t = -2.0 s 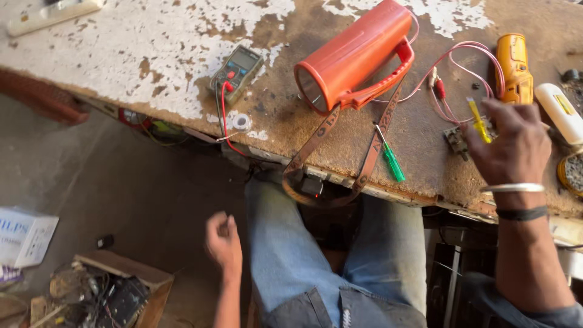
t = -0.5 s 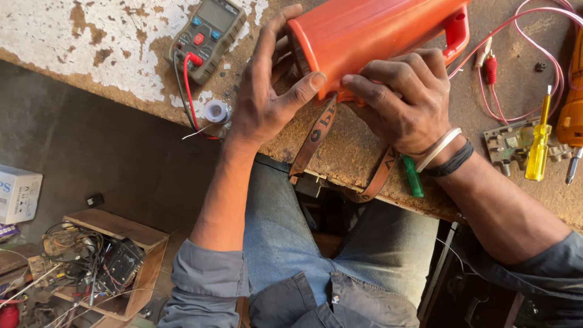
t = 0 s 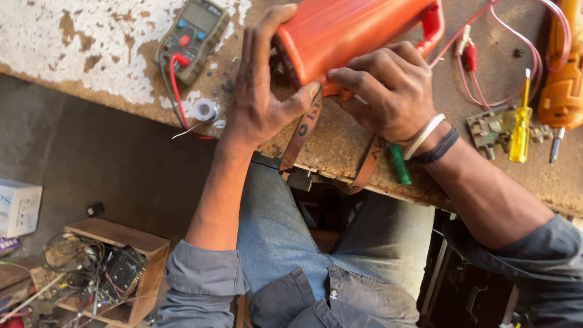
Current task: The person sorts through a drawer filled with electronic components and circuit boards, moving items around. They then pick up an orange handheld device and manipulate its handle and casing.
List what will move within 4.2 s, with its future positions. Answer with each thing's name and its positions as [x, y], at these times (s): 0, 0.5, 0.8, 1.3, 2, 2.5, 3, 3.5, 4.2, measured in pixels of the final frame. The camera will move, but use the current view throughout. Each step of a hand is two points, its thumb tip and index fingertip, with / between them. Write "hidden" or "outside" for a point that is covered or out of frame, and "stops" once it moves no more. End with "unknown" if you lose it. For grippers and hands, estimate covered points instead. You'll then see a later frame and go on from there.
orange flashlight with handle and strap: [355, 35] [347, 32] [341, 32] [328, 13] [338, 5] [337, 14] stops
small black switch: [518, 53] [518, 53] [518, 53] [518, 53] hidden hidden hidden hidden [361, 115]
left hand: [312, 83]/[284, 9] [305, 85]/[284, 7] [301, 74]/outside [285, 64]/outside [283, 66]/outside [284, 65]/outside [280, 65]/[250, 1] [282, 67]/outside [282, 65]/outside
right hand: [338, 89]/[334, 71] [371, 82]/[371, 64] [401, 72]/[407, 43] outside [513, 46]/[525, 37] [529, 53]/[536, 41] [514, 59]/[517, 53] [435, 126]/[441, 112] [369, 119]/[366, 111]

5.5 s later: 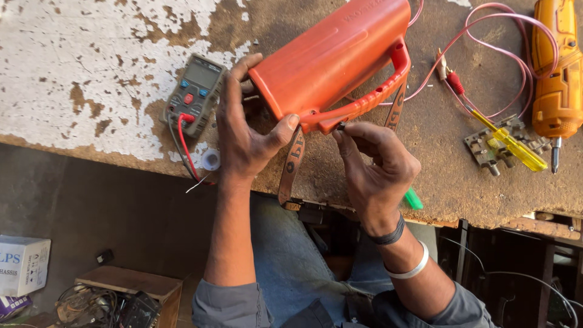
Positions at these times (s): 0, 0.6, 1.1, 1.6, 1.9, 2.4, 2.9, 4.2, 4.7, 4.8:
orange flashlight with handle and strap: [330, 56] [327, 67] [326, 70] [324, 68] [322, 67] [324, 61] [337, 51] [341, 51] stops
small black switch: [341, 127] [337, 130] [342, 127] [335, 128] [336, 123] [339, 121] [337, 117] [350, 113] [355, 109] [355, 109]
left hand: [292, 117]/[255, 57] [291, 118]/[254, 61] [292, 120]/[255, 64] [291, 116]/[253, 61] [302, 121]/[250, 59] [309, 123]/[250, 61] [329, 135]/[319, 108] [346, 129]/[338, 100] [350, 127]/[338, 98] [351, 126]/[338, 97]
right hand: [340, 133]/[349, 127] [342, 136]/[345, 127] [348, 130]/[353, 124] [336, 135]/[343, 126] [336, 127]/[346, 122] [342, 126]/[350, 117] [342, 126]/[348, 113] [354, 116]/[359, 109] [356, 116]/[366, 105] [356, 116]/[366, 105]

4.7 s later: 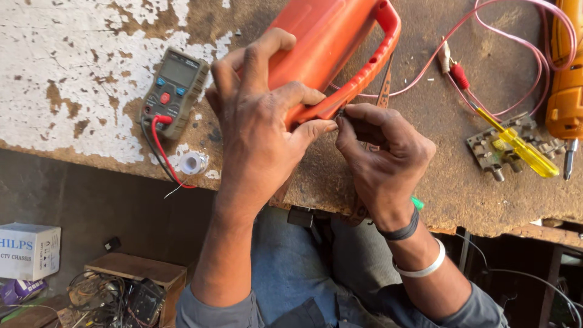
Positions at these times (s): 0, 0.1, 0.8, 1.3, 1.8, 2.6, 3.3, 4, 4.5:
orange flashlight with handle and strap: [321, 44] [322, 48] [324, 54] [324, 45] [332, 41] [317, 41] [313, 47] [320, 62] [312, 52]
small black switch: [341, 113] [340, 114] hidden hidden hidden [366, 132] [379, 127] [393, 122] hidden
green screwdriver: [416, 202] [416, 202] [416, 202] [410, 189] [406, 179] [442, 123] stops
left hand: [334, 134]/[319, 104] [335, 133]/[320, 102] [339, 133]/[325, 109] [340, 127]/[328, 109] [349, 120]/[326, 116] [352, 119]/[330, 106] [313, 130]/[294, 107] [287, 110]/[250, 62] [279, 107]/[230, 43]
right hand: [343, 120]/[352, 109] [343, 121]/[352, 110] [350, 122]/[351, 114] [353, 120]/[359, 108] [409, 97]/[413, 84] [378, 141]/[371, 128] [376, 140]/[374, 123] [402, 125]/[398, 118] [411, 118]/[394, 112]

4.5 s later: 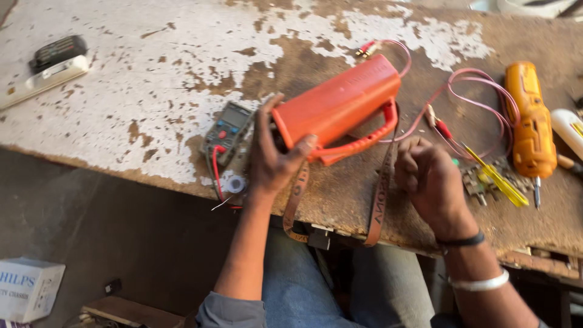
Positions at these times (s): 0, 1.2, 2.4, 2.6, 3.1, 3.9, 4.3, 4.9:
left hand: [311, 140]/[277, 98] [315, 140]/[284, 102] [326, 158]/[295, 105] [326, 160]/[295, 107] [322, 158]/[291, 105] stops
right hand: [407, 153]/[394, 149] [339, 160]/[337, 144] [362, 148]/[348, 146] [360, 147]/[349, 145] [355, 150]/[343, 143] [383, 155]/[370, 141] [396, 157]/[382, 142] [384, 170]/[376, 157]

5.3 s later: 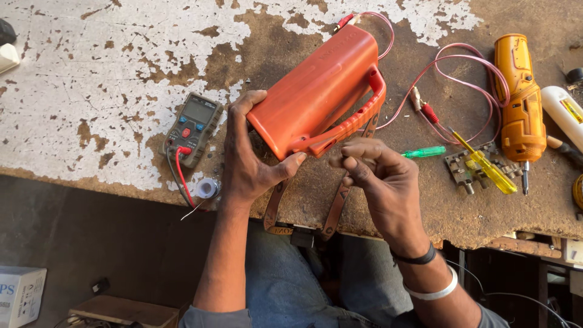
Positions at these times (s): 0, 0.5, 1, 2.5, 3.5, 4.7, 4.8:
orange flashlight with handle and strap: [313, 93] [314, 97] [311, 92] [329, 86] [324, 85] [324, 86] [324, 78]
small black switch: [344, 159] [333, 149] [329, 141] hidden hidden hidden hidden
left hand: [301, 156]/[259, 96] [303, 158]/[261, 97] [302, 156]/[258, 98] [332, 149]/[317, 137] [338, 148]/[322, 140] [348, 144]/[328, 125] [350, 147]/[329, 127]
right hand: [352, 165]/[347, 155] [338, 154]/[340, 146] [336, 147]/[336, 137] [340, 150]/[346, 137] [347, 135]/[338, 129] [353, 141]/[341, 135] [352, 141]/[341, 134]

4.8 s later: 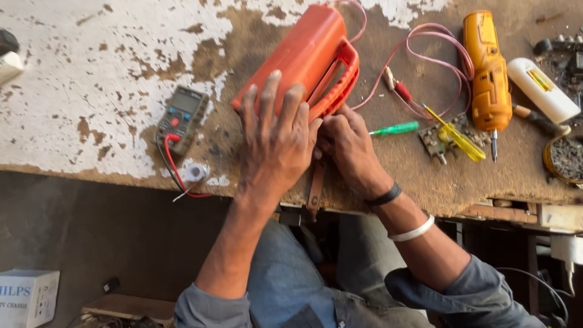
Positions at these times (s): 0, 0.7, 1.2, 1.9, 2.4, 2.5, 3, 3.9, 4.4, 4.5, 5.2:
orange flashlight with handle and strap: [295, 64] [291, 76] [294, 79] [290, 81] [295, 84] [294, 86] [296, 85] stops
left hand: [322, 126]/[302, 109] [282, 111]/[236, 65] [252, 110]/[236, 73] [260, 119]/[232, 72] [263, 122]/[239, 73] [262, 122]/[239, 74] [265, 122]/[239, 73] [264, 123]/[238, 74] [255, 153]/[224, 141] [265, 161]/[244, 155] [269, 149]/[262, 145]
right hand: [327, 122]/[317, 117] [323, 124]/[312, 127] [372, 83]/[377, 73] [362, 79]/[362, 70] [366, 84]/[367, 75] [366, 82]/[368, 74] [368, 84]/[370, 79] [347, 114]/[353, 77] [305, 143]/[301, 114] [306, 141]/[301, 115] [302, 142]/[303, 119]

